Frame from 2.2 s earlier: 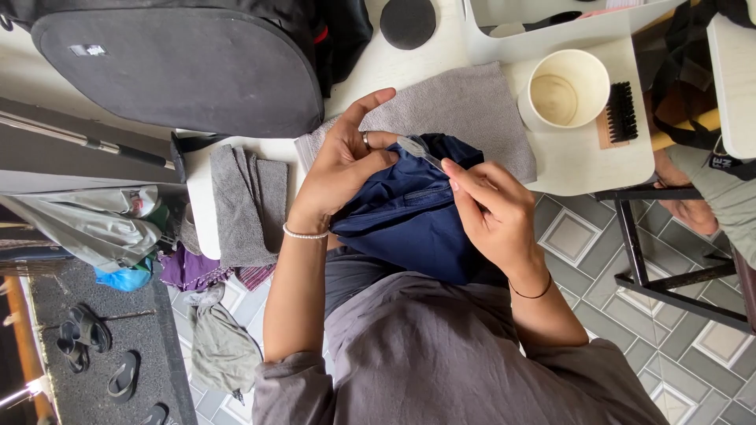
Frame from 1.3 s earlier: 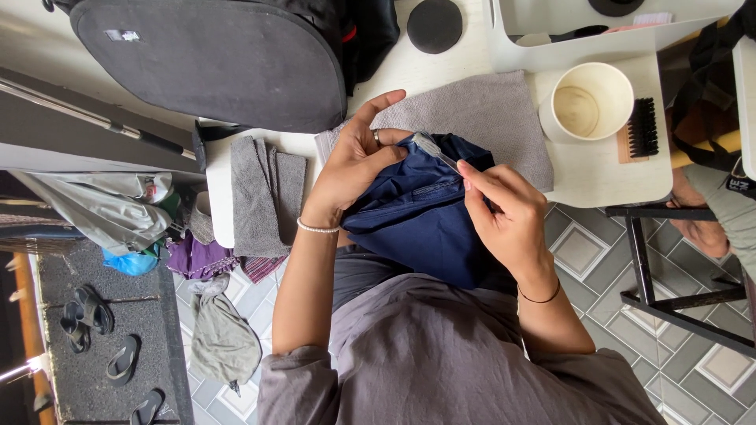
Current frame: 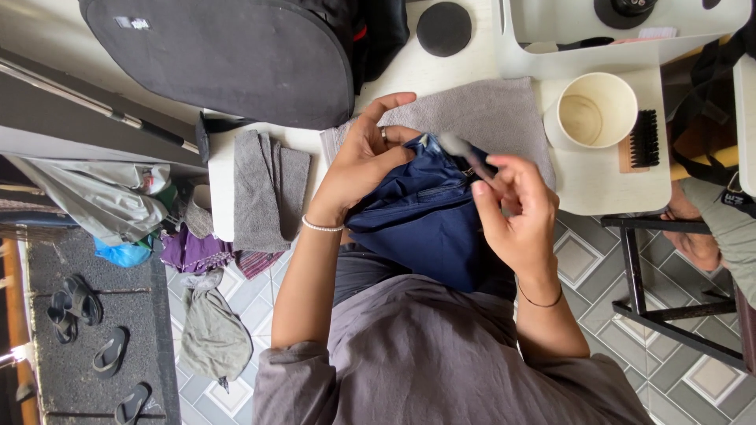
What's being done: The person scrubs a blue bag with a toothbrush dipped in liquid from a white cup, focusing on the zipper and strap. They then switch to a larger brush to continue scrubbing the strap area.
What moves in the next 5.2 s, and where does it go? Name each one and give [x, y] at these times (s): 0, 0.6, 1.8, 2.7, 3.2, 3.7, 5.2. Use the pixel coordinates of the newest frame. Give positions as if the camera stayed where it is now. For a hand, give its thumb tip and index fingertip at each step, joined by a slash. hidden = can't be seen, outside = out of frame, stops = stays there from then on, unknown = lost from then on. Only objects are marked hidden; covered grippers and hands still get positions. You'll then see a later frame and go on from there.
navy blue bag: [423, 217] [415, 213] [429, 238] [427, 223] [431, 228] [413, 216] [425, 219]
clear toothbrush: [480, 168] [485, 122] [484, 137] [495, 131] [491, 136] [496, 130] [453, 170]
dark gray folded cloth: [270, 191] [270, 191] [421, 173] [355, 190] [387, 183] [257, 150] [251, 163]
left hand: [414, 155]/[417, 98] [314, 144]/[298, 113] [416, 138]/[393, 147] [358, 170]/[347, 171] [373, 158]/[377, 130] [269, 162]/[209, 144] [405, 165]/[402, 160]
right hand: [479, 182]/[486, 162] [429, 156]/[465, 160] [435, 171]/[469, 169] [433, 162]/[473, 159] [428, 169]/[472, 165] [431, 165]/[472, 161] [457, 173]/[466, 182]

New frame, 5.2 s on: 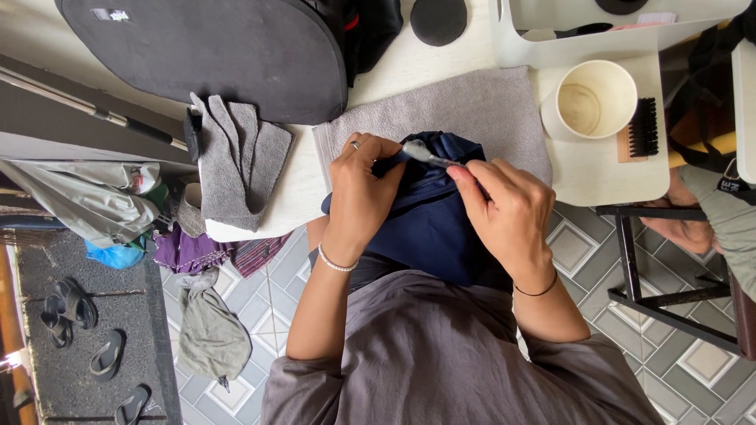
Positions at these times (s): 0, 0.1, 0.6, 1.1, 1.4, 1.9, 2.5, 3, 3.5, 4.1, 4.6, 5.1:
navy blue bag: [423, 215] [421, 213] [421, 214] [423, 213] [421, 214] [421, 217] [418, 218] [431, 210] [444, 210] [429, 210] [418, 217] [418, 218]
clear toothbrush: [451, 164] [448, 166] [447, 166] [477, 153] [453, 171] [452, 182] [450, 177] [533, 136] [597, 117] [524, 148] [465, 187] [452, 187]
left hand: [401, 160]/[398, 155] [401, 161]/[396, 156] [401, 160]/[396, 159] [418, 158]/[403, 152] [403, 148]/[410, 162] [395, 147]/[399, 172] [394, 143]/[391, 176] [402, 145]/[404, 153] [412, 157]/[411, 163] [401, 136]/[372, 167] [392, 135]/[383, 182] [394, 134]/[382, 183]
right hand: [455, 167]/[465, 175] [453, 170]/[462, 180] [452, 170]/[464, 181] [486, 156]/[484, 172] [459, 166]/[461, 182] [458, 178]/[467, 198] [456, 175]/[465, 192] [544, 152]/[541, 142] [603, 114]/[595, 110] [540, 156]/[526, 152] [483, 189]/[469, 181] [470, 187]/[456, 188]

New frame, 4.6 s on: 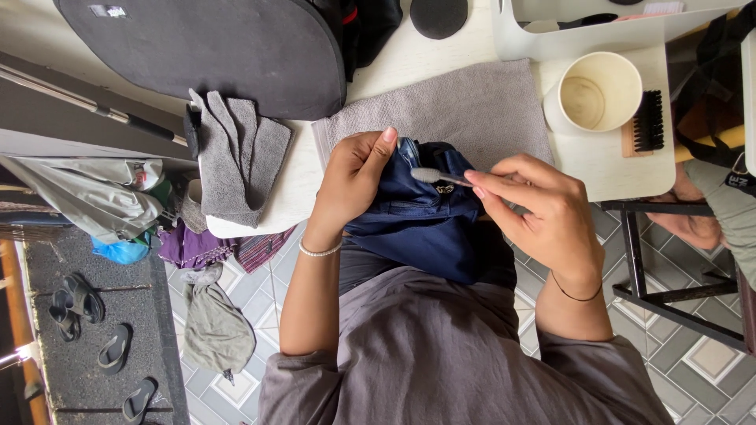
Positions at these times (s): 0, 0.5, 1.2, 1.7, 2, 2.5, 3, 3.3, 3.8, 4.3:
clear toothbrush: [463, 182] [450, 182] [446, 173] [453, 169] [453, 172] [458, 188] [478, 196] [470, 186] [461, 181] [455, 176]
left hand: [389, 129]/[381, 177] [392, 128]/[380, 178] [394, 130]/[382, 179] [389, 131]/[383, 178] [389, 130]/[384, 177] [385, 129]/[379, 176] [408, 136]/[368, 170] [402, 137]/[363, 168] [396, 138]/[362, 167] [394, 134]/[362, 167]
right hand: [482, 184]/[468, 176] [468, 182]/[454, 183] [469, 173]/[447, 171] [471, 171]/[454, 166] [475, 173]/[456, 169] [478, 186]/[457, 184] [513, 186]/[483, 192] [503, 171]/[473, 177] [492, 172]/[462, 174] [484, 171]/[455, 168]

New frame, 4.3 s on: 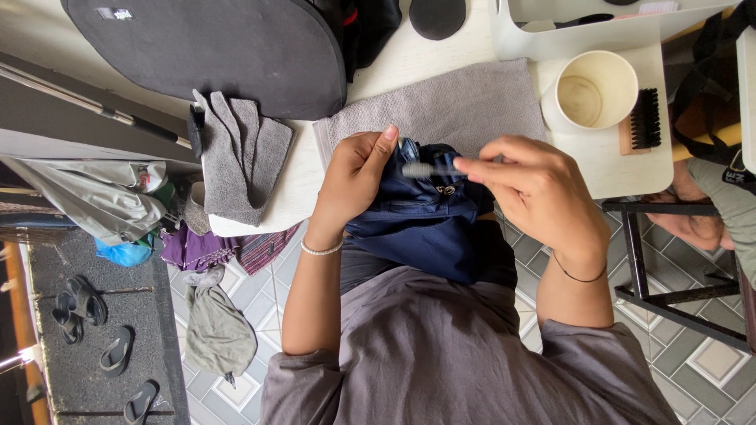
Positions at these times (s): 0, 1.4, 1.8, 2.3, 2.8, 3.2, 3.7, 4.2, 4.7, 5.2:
navy blue bag: [421, 213] [408, 220] [407, 219] [401, 210] [428, 232] [426, 218] [428, 219] [406, 207] [416, 211] [420, 213]
clear toothbrush: [455, 171] [437, 164] [451, 161] [461, 147] [453, 122] [469, 125] [471, 125] [469, 126] [475, 138] [469, 148]
dark gray folded cloth: [242, 156] [242, 156] [242, 156] [243, 151] [398, 164] [372, 181] [375, 176] [296, 133] [289, 143] [289, 143]
left hand: [395, 131]/[364, 163] [391, 127]/[379, 173] [410, 141]/[402, 151] [282, 154]/[222, 133] [407, 205]/[424, 162] [382, 197]/[384, 184] [385, 194]/[392, 182] [305, 158]/[286, 116] [420, 162]/[410, 128] [414, 159]/[405, 119]
right hand: [483, 166]/[455, 163] [423, 176]/[419, 149] [425, 189]/[413, 175] [431, 175]/[421, 159] [436, 170]/[427, 155] [436, 167]/[427, 146] [438, 161]/[429, 146] [443, 163]/[434, 145] [478, 139]/[464, 121] [477, 148]/[471, 139]

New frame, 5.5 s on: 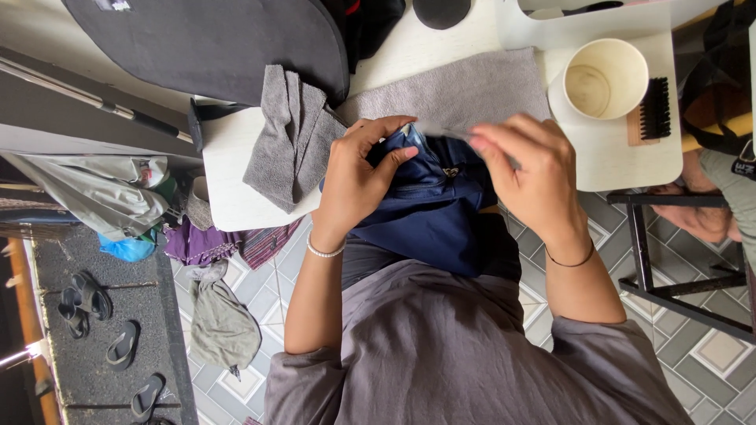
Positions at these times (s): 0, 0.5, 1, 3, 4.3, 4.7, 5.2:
navy blue bag: [428, 205] [427, 211] [430, 207] [377, 253] [383, 192] [415, 159] [384, 119]
clear toothbrush: [468, 137] [492, 122] [504, 120] [507, 229] [545, 154] [583, 113] [483, 189]
left hand: [417, 149]/[414, 120] [411, 158]/[398, 152] [429, 215]/[364, 148] [368, 251]/[352, 277] [396, 253]/[376, 259] [401, 215]/[385, 217] [313, 180]/[306, 185]
right hand: [473, 136]/[471, 133] [468, 160]/[496, 150] [466, 167]/[497, 149] [433, 181]/[508, 217] [436, 174]/[515, 192] [567, 138]/[556, 123] [414, 243]/[484, 186]

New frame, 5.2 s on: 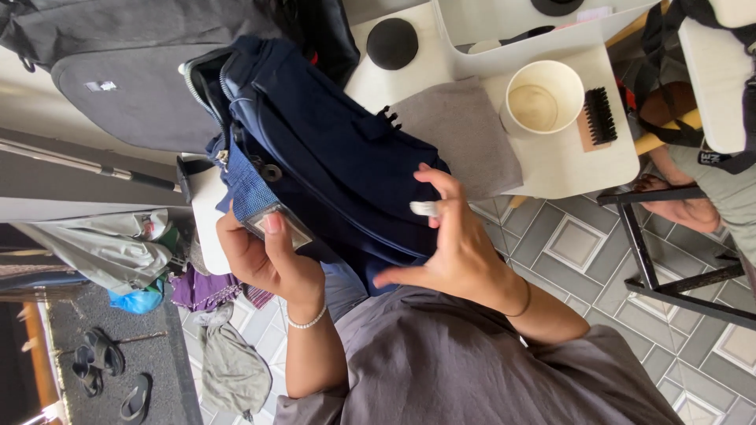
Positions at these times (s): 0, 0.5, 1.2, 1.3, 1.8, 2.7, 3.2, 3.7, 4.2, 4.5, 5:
navy blue bag: [331, 159] [330, 179] [383, 190] [384, 182] [388, 178] [389, 177] [391, 175] [390, 176] [386, 170] stops
clear toothbrush: [432, 210] [463, 284] [483, 215] [504, 196] [557, 96] [471, 150] [469, 130] [457, 146] [457, 139] [451, 150] [447, 160]
left hand: [268, 220]/[266, 225] [412, 253]/[402, 249] [428, 151]/[438, 153] [429, 151]/[441, 153] [427, 150]/[439, 155] [418, 153]/[430, 149] [416, 155]/[427, 150] [418, 151]/[430, 144] [419, 141]/[434, 136] stops
right hand: [377, 267]/[432, 207] [392, 293]/[435, 302] [454, 213]/[476, 220] [493, 198]/[500, 203] [567, 106]/[553, 103] [479, 159]/[466, 146] [479, 144]/[464, 130] [475, 148]/[459, 138] [476, 151]/[455, 143] [476, 156]/[453, 152] [477, 158]/[453, 153]

